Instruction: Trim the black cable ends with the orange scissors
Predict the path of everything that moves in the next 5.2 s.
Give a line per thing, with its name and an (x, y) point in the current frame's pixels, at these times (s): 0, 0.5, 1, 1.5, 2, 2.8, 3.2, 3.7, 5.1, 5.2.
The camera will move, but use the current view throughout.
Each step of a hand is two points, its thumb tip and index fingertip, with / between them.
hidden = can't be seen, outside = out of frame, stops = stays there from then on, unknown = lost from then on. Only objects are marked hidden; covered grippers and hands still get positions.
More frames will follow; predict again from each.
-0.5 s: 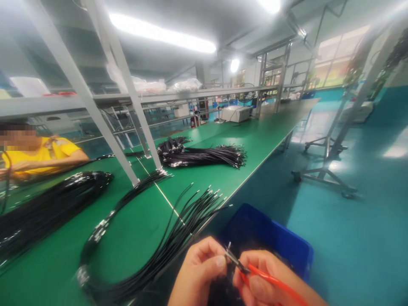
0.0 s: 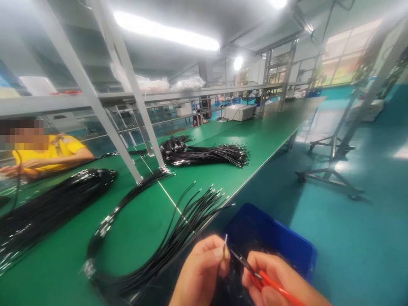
orange-handled scissors: (259, 277) (265, 253) (258, 274) (256, 280) (262, 285) (277, 254) (269, 245) (279, 249) (262, 252) (262, 252)
black cable: (224, 253) (234, 252) (238, 258) (226, 260) (232, 255) hidden hidden hidden hidden hidden
black cable: hidden hidden hidden hidden hidden hidden (228, 214) (250, 252) (238, 256) (240, 253)
left hand: (254, 251)/(253, 261) (264, 252)/(258, 260) (266, 257)/(261, 267) (255, 252)/(257, 263) (263, 252)/(263, 261) (188, 236)/(192, 244) (248, 220)/(251, 213) (279, 261)/(276, 273) (269, 247)/(265, 253) (271, 247)/(265, 251)
right hand: (296, 295)/(273, 286) (270, 252)/(278, 242) (273, 258)/(273, 254) (287, 294)/(271, 293) (287, 297)/(278, 286) (292, 250)/(282, 243) (278, 240)/(281, 235) (287, 245)/(294, 238) (276, 250)/(276, 245) (276, 248)/(275, 243)

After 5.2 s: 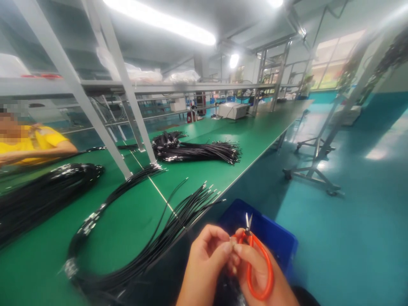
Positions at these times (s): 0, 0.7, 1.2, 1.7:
left hand: (259, 240)/(254, 244) (252, 253)/(253, 254) (255, 255)/(250, 261) (255, 254)/(248, 263)
right hand: (264, 241)/(264, 236) (261, 234)/(260, 235) (256, 233)/(261, 230) (254, 240)/(261, 233)

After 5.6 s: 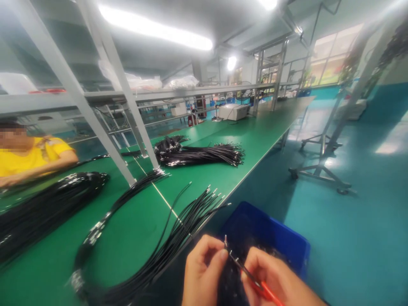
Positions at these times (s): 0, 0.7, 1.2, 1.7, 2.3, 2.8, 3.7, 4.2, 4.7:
orange-handled scissors: hidden (252, 274) (276, 258) (281, 251) (270, 247) (273, 250) (260, 249) (261, 244) (257, 238)
black cable: hidden hidden hidden hidden (249, 250) (245, 254) (241, 254) (235, 253) (237, 251)
left hand: (252, 250)/(253, 256) (257, 258)/(256, 264) (255, 252)/(261, 255) (215, 248)/(219, 243) (275, 254)/(278, 260) (280, 264)/(273, 278) (271, 247)/(267, 256) (252, 247)/(263, 245) (267, 255)/(265, 267)

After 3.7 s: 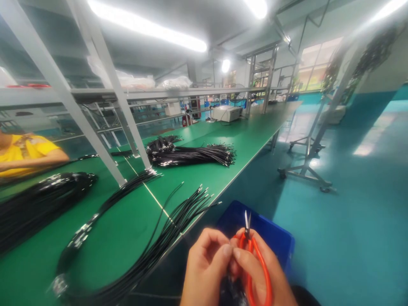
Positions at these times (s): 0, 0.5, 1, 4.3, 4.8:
orange-handled scissors: (249, 245) (249, 240) (246, 235) hidden (235, 265)
black cable: (230, 251) (225, 250) (227, 248) (216, 244) (221, 241)
left hand: (258, 242)/(255, 251) (241, 243)/(252, 241) (255, 250)/(253, 262) (244, 245)/(245, 250) (246, 246)/(248, 251)
right hand: (264, 248)/(266, 238) (262, 238)/(263, 232) (255, 232)/(263, 227) unknown

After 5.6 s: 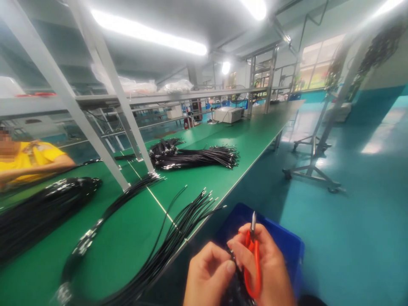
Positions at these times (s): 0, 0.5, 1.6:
orange-handled scissors: (252, 246) (265, 262) (254, 254)
left hand: (265, 262)/(256, 272) (258, 254)/(253, 263) (261, 255)/(265, 270)
right hand: (258, 240)/(269, 235) (270, 251)/(277, 246) (262, 244)/(273, 236)

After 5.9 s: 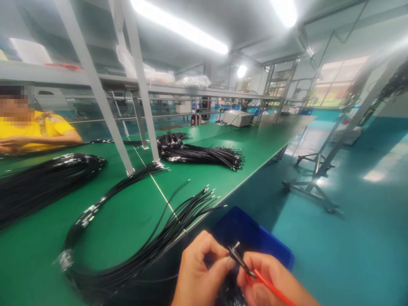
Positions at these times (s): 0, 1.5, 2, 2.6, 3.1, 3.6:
orange-handled scissors: (255, 275) hidden hidden (266, 256) (272, 251) (299, 244)
left hand: (255, 258)/(252, 268) (254, 257)/(250, 267) (254, 256)/(252, 267) (251, 253)/(256, 266) (254, 252)/(258, 265) (232, 236)/(237, 232)

